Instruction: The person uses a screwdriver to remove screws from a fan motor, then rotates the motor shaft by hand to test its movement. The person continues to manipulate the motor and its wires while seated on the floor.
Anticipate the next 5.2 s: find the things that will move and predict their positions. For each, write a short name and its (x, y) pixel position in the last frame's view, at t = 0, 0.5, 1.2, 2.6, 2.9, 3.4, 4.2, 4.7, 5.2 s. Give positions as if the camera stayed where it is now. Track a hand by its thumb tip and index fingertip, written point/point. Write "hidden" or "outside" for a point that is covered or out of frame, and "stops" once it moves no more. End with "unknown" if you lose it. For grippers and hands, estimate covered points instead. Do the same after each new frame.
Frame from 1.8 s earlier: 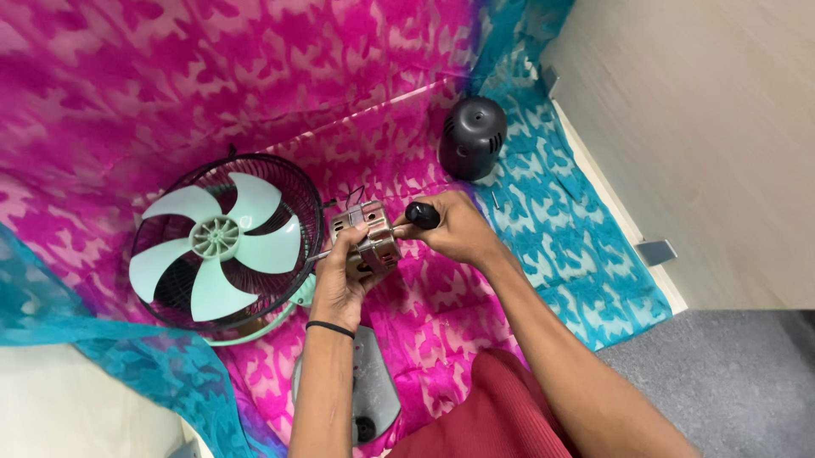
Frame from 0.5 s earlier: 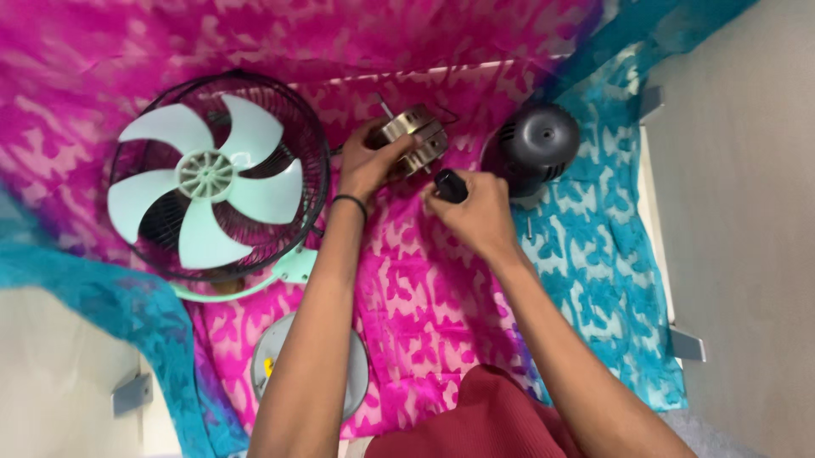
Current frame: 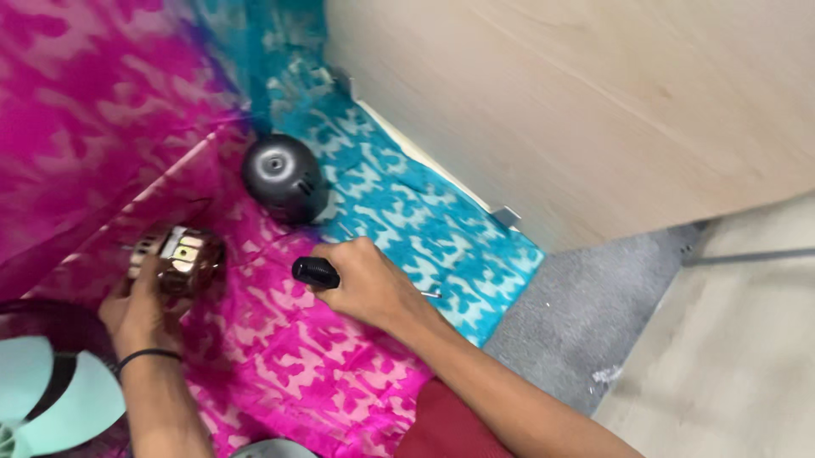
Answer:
metal fan motor: (178, 260) (181, 250) (130, 320) stops
black-handled screwdriver: (334, 276) (372, 264) (363, 256) (378, 244) (381, 247) (374, 269) (355, 272) stops
long silver screw: (300, 274) (300, 274) (300, 274) (300, 274) (300, 274) (300, 274) (274, 302) (259, 319) (252, 317)
left hand: (155, 251)/(150, 251) (178, 243)/(147, 251) (230, 290)/(273, 244) (203, 363)/(218, 335) (305, 364)/(224, 382) (332, 375)/(271, 378) (294, 326)/(285, 323) (270, 337)/(265, 341) (263, 318)/(260, 321)
right hand: (319, 285)/(314, 271) (349, 260)/(350, 247) (340, 260)/(356, 233) (338, 255)/(341, 235) (330, 237)/(330, 208) (333, 247)/(325, 224) (274, 305)/(274, 295) (276, 305)/(267, 289) (269, 302)/(266, 292)

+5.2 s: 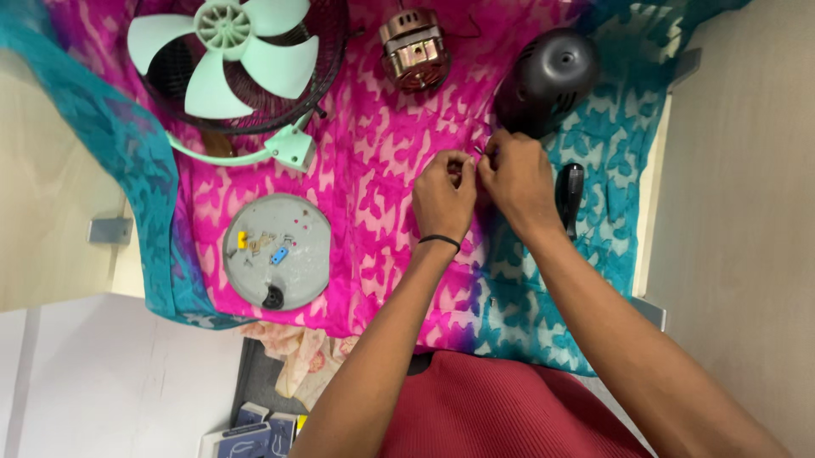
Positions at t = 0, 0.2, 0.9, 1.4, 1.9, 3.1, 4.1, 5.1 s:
mint green fan blade: (223, 25) (223, 25) (223, 25) (223, 25) (223, 25) (223, 25) (223, 25) outside
black wire fan grille: (236, 45) (236, 45) (236, 45) (236, 45) (236, 45) (236, 45) (236, 45) outside
long silver screw: (480, 150) hidden hidden hidden hidden hidden (254, 208) (254, 208)
left hand: (471, 160)/(464, 159) (470, 163)/(465, 163) (463, 165)/(463, 166) (444, 180)/(450, 179) (320, 200)/(326, 198) (239, 224)/(232, 218) (187, 151)/(201, 149) (224, 89)/(223, 88)
right hand: (485, 156)/(492, 148) (489, 164)/(491, 148) (503, 165)/(514, 170) (454, 194)/(451, 186) (474, 150)/(480, 146) (493, 141)/(490, 132) (396, 181)/(404, 180) (321, 31)/outside

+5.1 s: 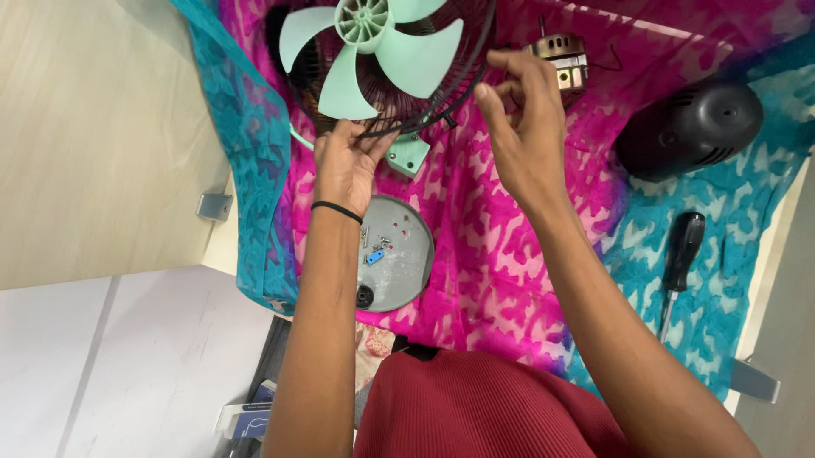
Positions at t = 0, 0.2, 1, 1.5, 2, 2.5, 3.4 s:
mint green fan blade: (364, 23) (366, 11) (562, 105) (530, 68) (294, 70) (329, 58) (507, 88)
black wire fan grille: (386, 45) (385, 36) (594, 118) (582, 108) (567, 145) (562, 196) hidden
left hand: (358, 124)/(355, 122) (367, 122)/(360, 108) (565, 168)/(537, 92) (526, 106)/(516, 27) (269, 68)/(298, 60) (296, 55)/(335, 60) (480, 86)/(516, 88)
right hand: (481, 93)/(493, 63) (465, 71)/(493, 34) (700, 171)/(750, 112) (701, 143)/(777, 77) (683, 193)/(765, 151) (677, 219)/(716, 160) unknown

